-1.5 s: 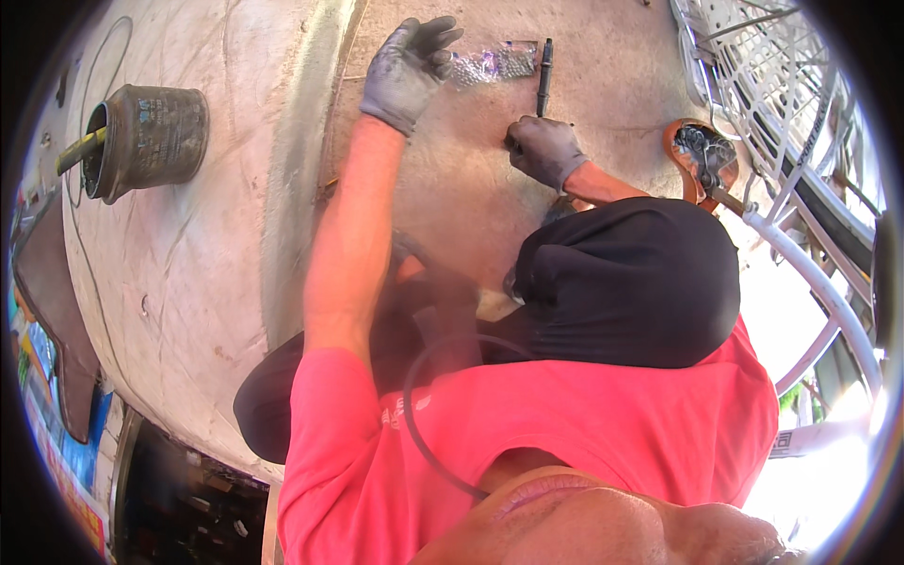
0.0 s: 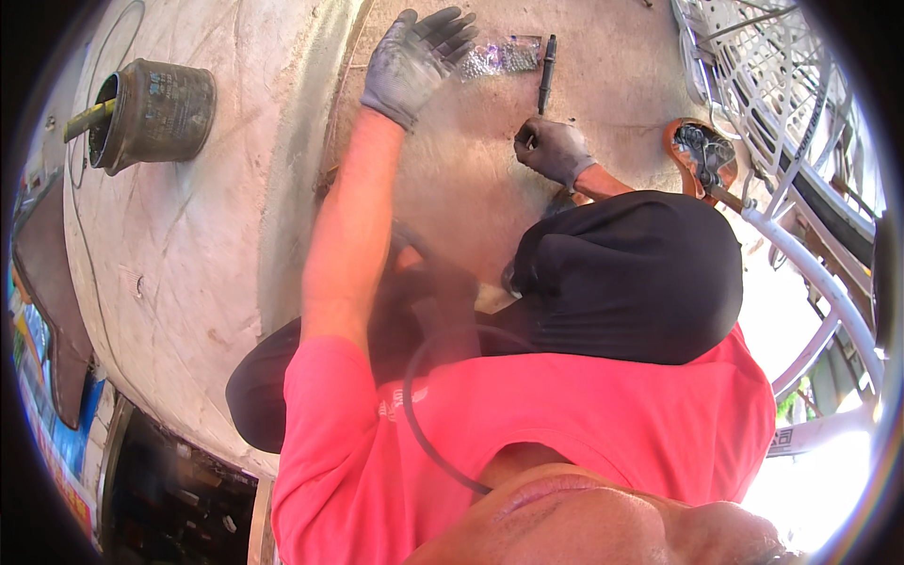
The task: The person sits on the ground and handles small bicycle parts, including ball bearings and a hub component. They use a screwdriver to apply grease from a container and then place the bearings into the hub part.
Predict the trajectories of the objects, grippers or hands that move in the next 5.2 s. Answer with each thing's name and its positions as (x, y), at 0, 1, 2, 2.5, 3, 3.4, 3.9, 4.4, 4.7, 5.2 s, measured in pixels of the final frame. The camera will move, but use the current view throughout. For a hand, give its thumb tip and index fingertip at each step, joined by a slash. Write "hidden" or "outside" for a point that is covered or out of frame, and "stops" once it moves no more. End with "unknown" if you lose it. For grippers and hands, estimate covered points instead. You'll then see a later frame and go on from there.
small steel ball bearings: (528, 141) (514, 135) (509, 137) (507, 140) (478, 94) hidden hidden hidden hidden hidden
left hand: (405, 12)/(455, 11) (411, 17)/(452, 17) (422, 30)/(462, 30) (434, 41)/(471, 45) (464, 66)/(493, 74) (337, 17)/(379, 13) (312, 17)/(357, 2) (306, 20)/(347, 4) stops
right hand: (523, 145)/(521, 140) (507, 140)/(509, 136) (509, 139)/(509, 138) (507, 139)/(508, 139) (482, 108)/(485, 96) (437, 93)/(466, 83) (407, 76)/(414, 73) (417, 49)/(412, 50) (412, 44)/(401, 41) (408, 56)/(402, 57)

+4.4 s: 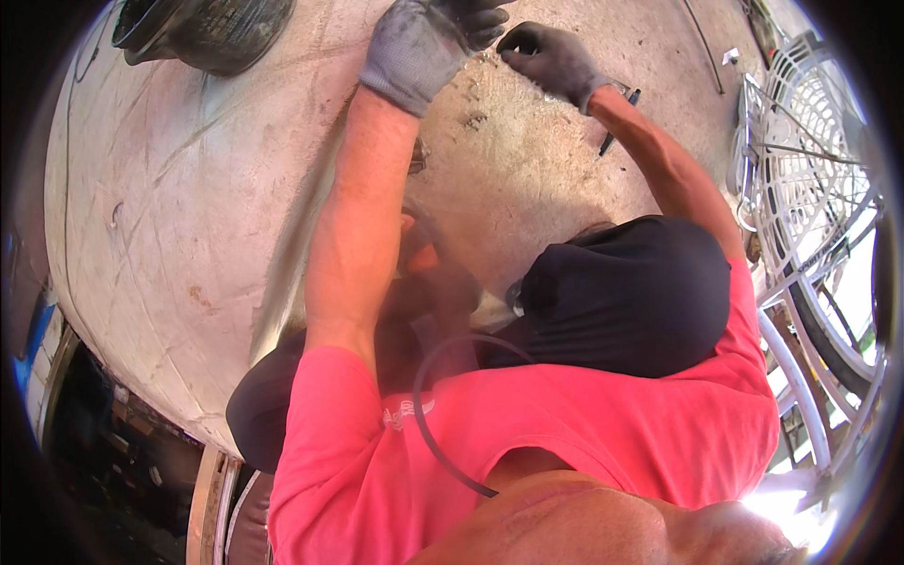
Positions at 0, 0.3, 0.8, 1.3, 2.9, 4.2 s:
left hand: outside outside outside outside (514, 123)/(526, 122) (491, 104)/(517, 121)
right hand: (514, 51)/(504, 48) (506, 43)/(495, 34) (491, 50)/(483, 48) (496, 48)/(498, 47) (485, 55)/(473, 54) (461, 69)/(455, 66)

